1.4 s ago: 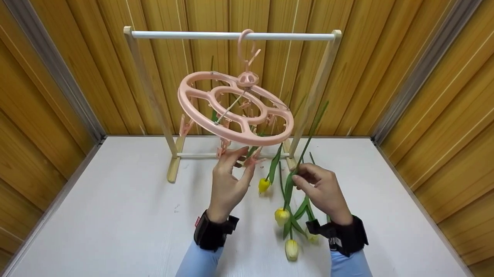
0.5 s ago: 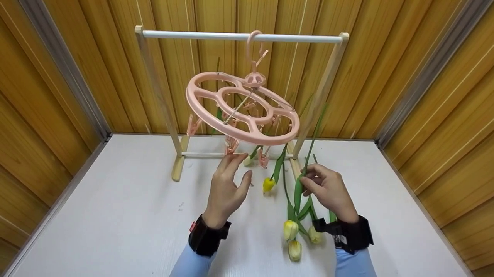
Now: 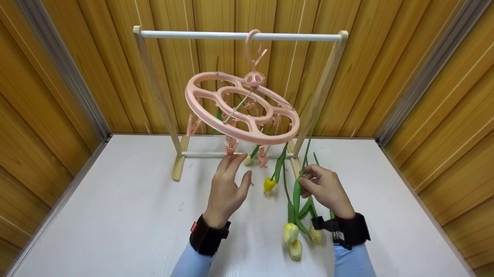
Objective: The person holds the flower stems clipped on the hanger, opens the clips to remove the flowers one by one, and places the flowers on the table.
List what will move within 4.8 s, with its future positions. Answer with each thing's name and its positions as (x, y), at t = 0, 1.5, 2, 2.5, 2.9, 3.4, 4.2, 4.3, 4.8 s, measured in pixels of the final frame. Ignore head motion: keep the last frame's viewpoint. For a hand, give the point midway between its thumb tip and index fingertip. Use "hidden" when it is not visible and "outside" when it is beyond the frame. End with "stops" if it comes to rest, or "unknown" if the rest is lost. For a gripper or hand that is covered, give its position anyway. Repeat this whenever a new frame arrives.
pale yellow tulip: (298, 187) (284, 199) (279, 203) (275, 205) (273, 206) (273, 207) (277, 211) stops
right hand: (303, 180) (289, 194) (283, 200) (280, 204) (280, 205) (279, 206) (285, 200) (286, 199) (292, 191)

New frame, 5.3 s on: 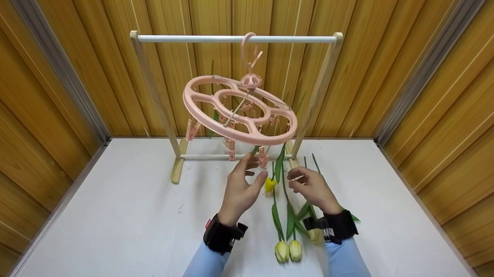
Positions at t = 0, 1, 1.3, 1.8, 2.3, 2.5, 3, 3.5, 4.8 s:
bright yellow tulip: (281, 158) (281, 158) (281, 158) (282, 163) (288, 167) (288, 168) (286, 170) (277, 171) (275, 173)
right hand: (292, 181) (294, 169) (293, 166) (291, 162) (288, 168) (288, 169) (284, 173) (274, 178) (278, 181)

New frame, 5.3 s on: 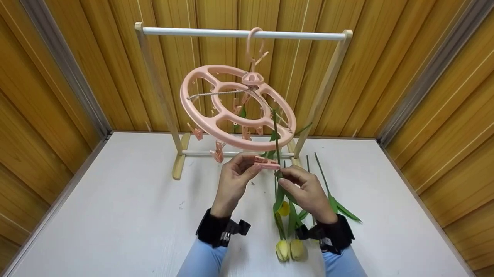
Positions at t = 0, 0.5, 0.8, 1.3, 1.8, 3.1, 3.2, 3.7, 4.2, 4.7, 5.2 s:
bright yellow tulip: (279, 172) (280, 171) (280, 171) (281, 171) (282, 170) (292, 171) (292, 171) (291, 172) (289, 175) (286, 182) (285, 186)
left hand: (266, 163) (265, 164) (266, 164) (265, 164) (264, 164) (259, 159) (258, 159) (256, 155) stops
right hand: (282, 179) (283, 179) (283, 179) (283, 180) (285, 180) (291, 178) (292, 178) (292, 178) (290, 181) (288, 186) (286, 187)

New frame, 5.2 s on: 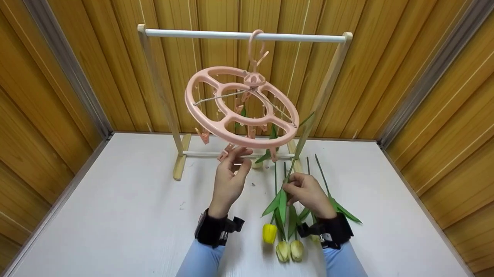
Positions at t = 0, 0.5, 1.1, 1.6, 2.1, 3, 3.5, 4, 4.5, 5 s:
bright yellow tulip: (285, 187) (284, 188) (279, 190) (273, 197) (269, 203) (264, 206) stops
left hand: (253, 156) (254, 163) (252, 171) (253, 174) (251, 176) (250, 175) (250, 175) (254, 178) (257, 180) (273, 175)
right hand: (286, 188) (286, 187) (282, 191) (275, 197) (272, 205) (271, 205) (269, 206) (273, 200) (280, 188) (303, 157)

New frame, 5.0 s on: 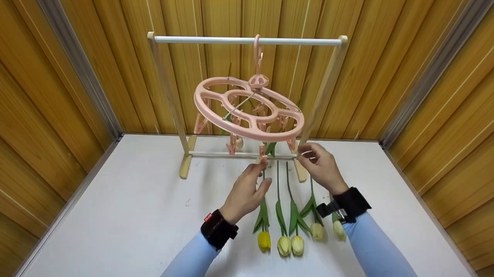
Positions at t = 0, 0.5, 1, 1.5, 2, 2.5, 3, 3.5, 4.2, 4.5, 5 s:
cream white tulip: (271, 145) (271, 145) (271, 145) (271, 145) (271, 145) (271, 145) (275, 158) (272, 166) (262, 169) (257, 168) (252, 167)
left hand: (274, 172) (286, 154) (287, 149) (284, 153) (273, 153) (257, 152) (247, 155) (252, 170) (263, 178) stops
right hand: (303, 155) (299, 143) (290, 147) (290, 151) (304, 144) (285, 140) (278, 147) (274, 151) (270, 157) stops

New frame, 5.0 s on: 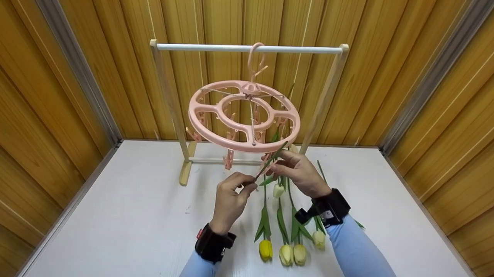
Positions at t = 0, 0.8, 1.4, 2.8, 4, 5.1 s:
cream white tulip: (256, 178) (256, 176) (257, 177) (256, 182) (255, 190) (248, 189)
left hand: (262, 186) (260, 189) (259, 190) (257, 192) (253, 200) (247, 199)
right hand: (272, 164) (272, 162) (272, 165) (277, 164) (290, 157) (299, 167)

